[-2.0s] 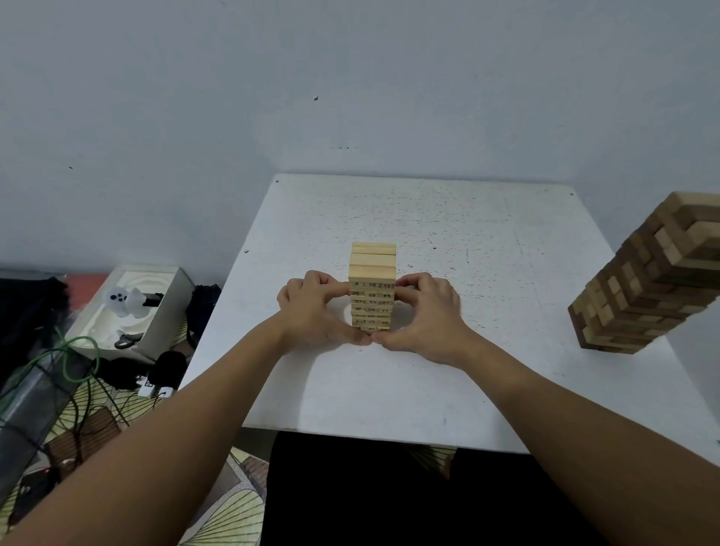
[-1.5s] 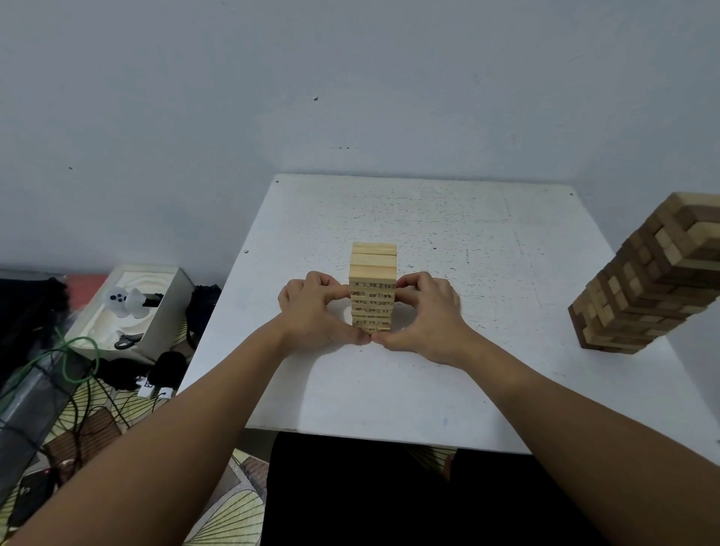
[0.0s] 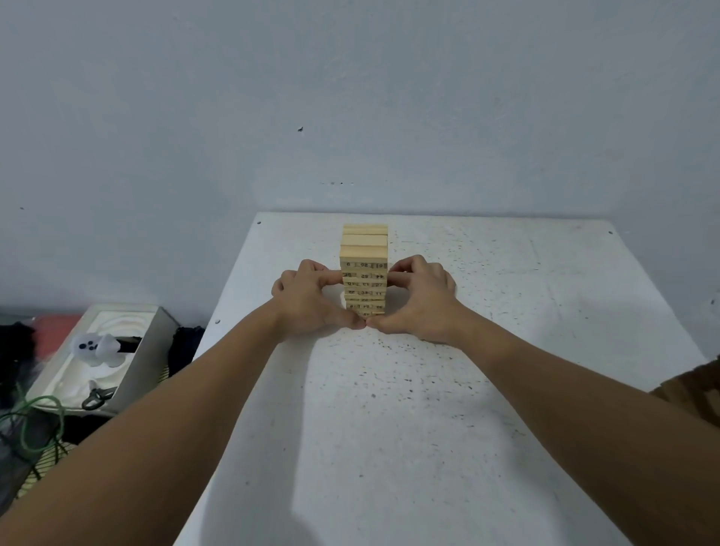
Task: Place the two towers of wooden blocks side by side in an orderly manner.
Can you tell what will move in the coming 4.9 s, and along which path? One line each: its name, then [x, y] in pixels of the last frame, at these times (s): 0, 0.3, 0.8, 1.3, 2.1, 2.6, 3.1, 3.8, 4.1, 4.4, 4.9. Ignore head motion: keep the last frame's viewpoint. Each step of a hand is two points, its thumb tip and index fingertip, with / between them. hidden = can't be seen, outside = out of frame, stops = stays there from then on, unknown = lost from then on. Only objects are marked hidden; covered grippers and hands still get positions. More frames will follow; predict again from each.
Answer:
tall brown wooden block tower: [698, 391] [698, 391] [698, 391] [698, 391] [698, 391] [698, 391] outside outside outside outside outside
left hand: [371, 324]/[368, 288] [369, 320]/[368, 286] [343, 341]/[314, 284] [405, 417]/[369, 364] [638, 440]/[616, 393] [683, 348]/[639, 334] outside outside/[711, 333] outside [659, 469]/[627, 385] [714, 490]/[652, 388]
right hand: [365, 318]/[374, 277] [366, 314]/[375, 274] [384, 342]/[405, 276] [450, 424]/[470, 349] outside outside outside outside outside outside outside/[711, 389]

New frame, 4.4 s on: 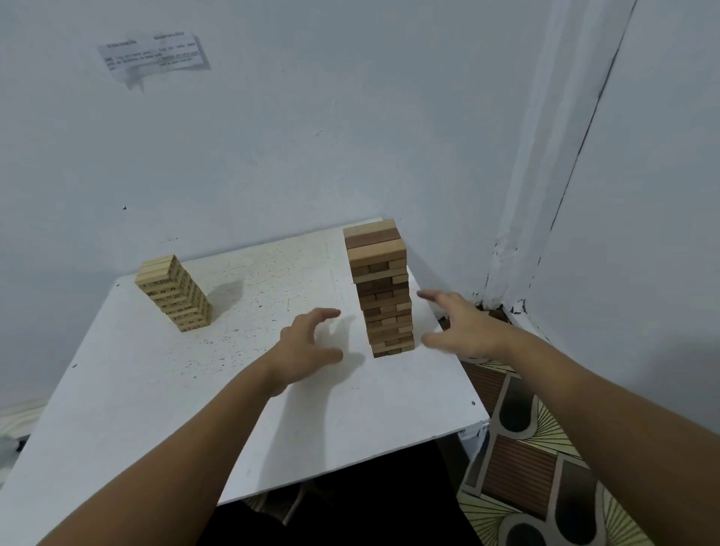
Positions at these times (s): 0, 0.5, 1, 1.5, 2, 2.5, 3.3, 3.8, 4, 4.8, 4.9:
tall brown wooden block tower: [381, 287] [381, 286] [380, 284] [381, 284] [380, 284] [380, 284] [373, 280] [361, 277] [355, 274] [313, 261] [309, 258]
left hand: [347, 353]/[341, 313] [390, 357]/[369, 312] [393, 356]/[373, 314] [394, 354]/[373, 316] [394, 352]/[377, 317] [394, 350]/[376, 318] [386, 349]/[374, 316] [375, 341]/[360, 308] [369, 338]/[355, 307] [328, 322]/[318, 292] [323, 319]/[315, 291]
right hand: [419, 338]/[417, 293] [403, 356]/[401, 302] [399, 359]/[397, 312] [403, 361]/[401, 311] [402, 361]/[392, 315] [402, 360]/[393, 321] [393, 351]/[389, 313] [381, 344]/[375, 305] [375, 341]/[369, 305] [332, 323]/[328, 290] [328, 319]/[324, 288]

